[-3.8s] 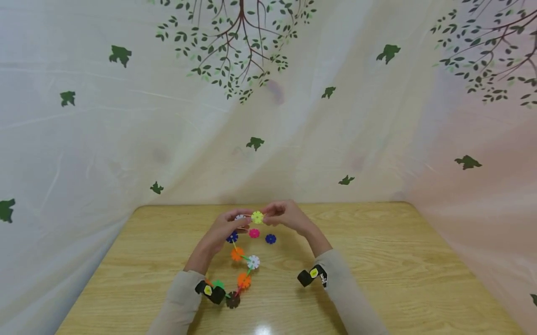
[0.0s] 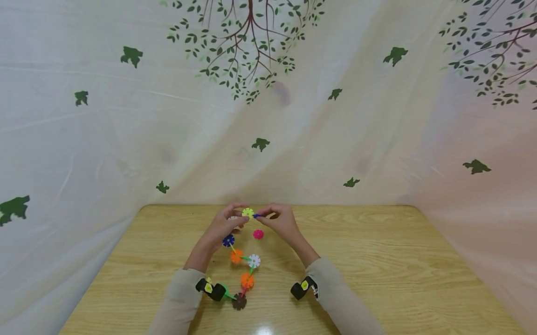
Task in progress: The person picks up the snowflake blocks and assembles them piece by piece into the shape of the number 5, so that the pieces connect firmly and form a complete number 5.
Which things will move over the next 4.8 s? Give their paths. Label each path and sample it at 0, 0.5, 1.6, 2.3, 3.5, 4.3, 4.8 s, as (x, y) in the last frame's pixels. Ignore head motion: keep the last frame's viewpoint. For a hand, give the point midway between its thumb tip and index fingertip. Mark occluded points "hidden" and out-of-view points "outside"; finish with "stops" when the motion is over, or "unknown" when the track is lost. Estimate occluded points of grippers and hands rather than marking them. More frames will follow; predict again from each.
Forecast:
pink snowflake block: (258, 234) (258, 234) (258, 234) (258, 234) (258, 235) (266, 238) (268, 225)
right hand: (257, 216) (257, 218) (256, 219) (262, 221) (259, 235) (269, 236) (269, 223)

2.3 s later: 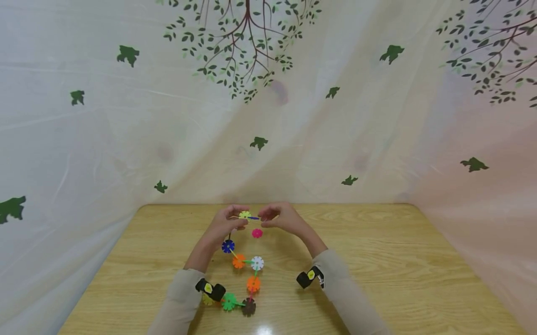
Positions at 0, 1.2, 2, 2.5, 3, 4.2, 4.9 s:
multicolored snowflake block chain: (238, 262) (239, 263) (240, 263) (239, 262) (239, 261) (244, 254) (247, 255)
pink snowflake block: (257, 234) (257, 234) (265, 237) (267, 224) (264, 216) stops
right hand: (261, 221) (258, 234) (268, 235) (268, 222) (265, 215) (267, 210) (267, 209)

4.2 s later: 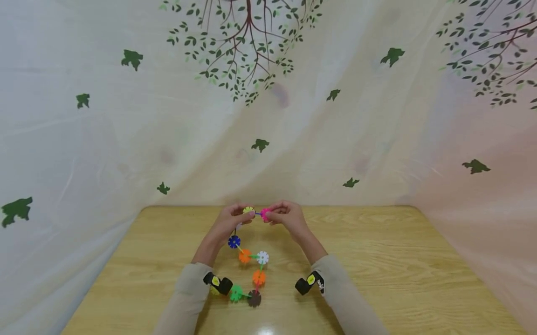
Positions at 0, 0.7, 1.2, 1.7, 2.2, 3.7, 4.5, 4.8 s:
blue snowflake block: (258, 214) (259, 214) (260, 214) (259, 214) (260, 214) (265, 210) (266, 211) (270, 209)
pink snowflake block: (266, 215) (267, 214) (267, 214) (266, 216) (267, 216) (273, 212) (273, 213) (278, 211)
left hand: (255, 211) (256, 211) (256, 211) (256, 211) (256, 211) (229, 273) (228, 271) (225, 266)
right hand: (268, 212) (268, 211) (269, 212) (268, 215) (268, 213) (273, 210) (274, 210) (278, 208)

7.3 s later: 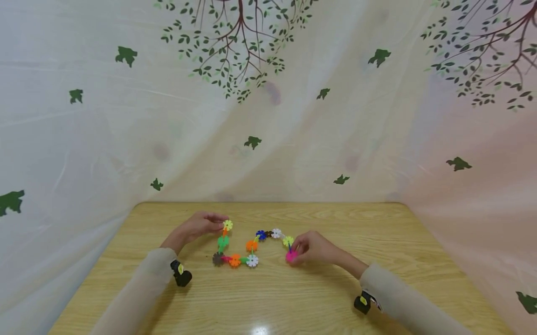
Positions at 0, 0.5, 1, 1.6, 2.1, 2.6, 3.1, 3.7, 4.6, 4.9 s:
blue snowflake block: (290, 248) (286, 253) (284, 259) (283, 260) (283, 260) (282, 260) (282, 265) (280, 270) (264, 272) (261, 271)
pink snowflake block: (291, 257) (287, 262) (283, 267) (281, 268) (281, 268) (280, 269) (279, 274) (275, 278) (256, 277) (252, 275)
left hand: (227, 223) (228, 226) (229, 225) (223, 228) (214, 246) (213, 250) (217, 246) (223, 237) (229, 222) (232, 220)
right hand: (293, 258) (290, 265) (287, 271) (285, 252) (278, 236) (276, 240) (281, 244) (285, 250) (279, 257) (278, 258)

